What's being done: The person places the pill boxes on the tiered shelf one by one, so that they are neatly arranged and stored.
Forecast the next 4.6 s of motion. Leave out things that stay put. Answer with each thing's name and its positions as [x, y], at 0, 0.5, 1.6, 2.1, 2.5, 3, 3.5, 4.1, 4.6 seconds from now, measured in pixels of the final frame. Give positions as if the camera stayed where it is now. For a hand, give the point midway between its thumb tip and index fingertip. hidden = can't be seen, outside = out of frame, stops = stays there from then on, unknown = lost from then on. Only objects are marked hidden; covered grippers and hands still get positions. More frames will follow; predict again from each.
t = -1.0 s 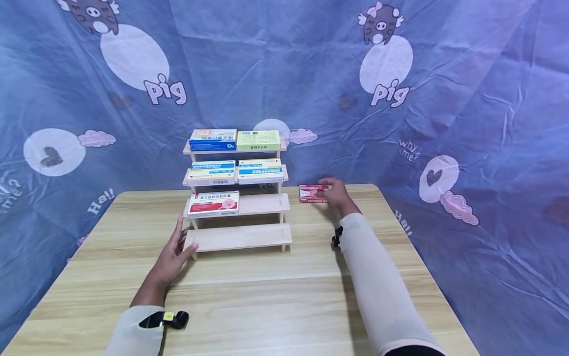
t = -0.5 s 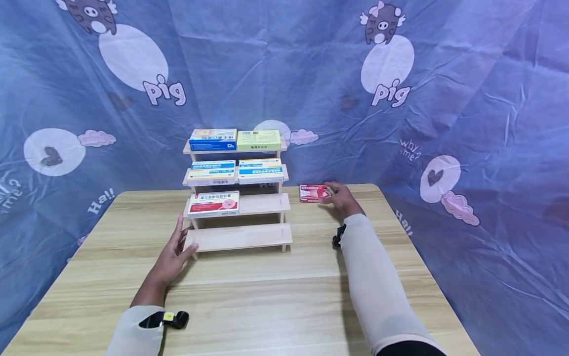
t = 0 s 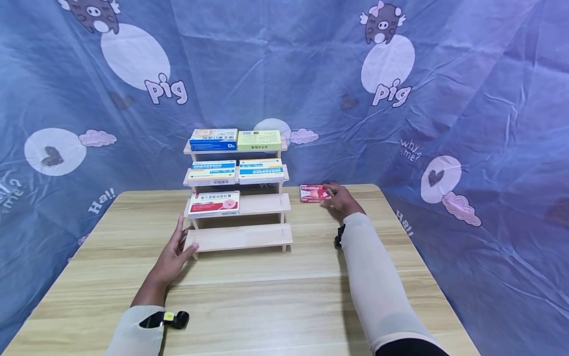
small red and pink pill box: [315, 194] [315, 193] [313, 190] [313, 188] [316, 189] [311, 195] [293, 201] [272, 200] [263, 202]
right hand: [329, 194] [329, 194] [330, 193] [330, 191] [333, 192] [329, 199] [312, 204] [290, 203] [280, 205]

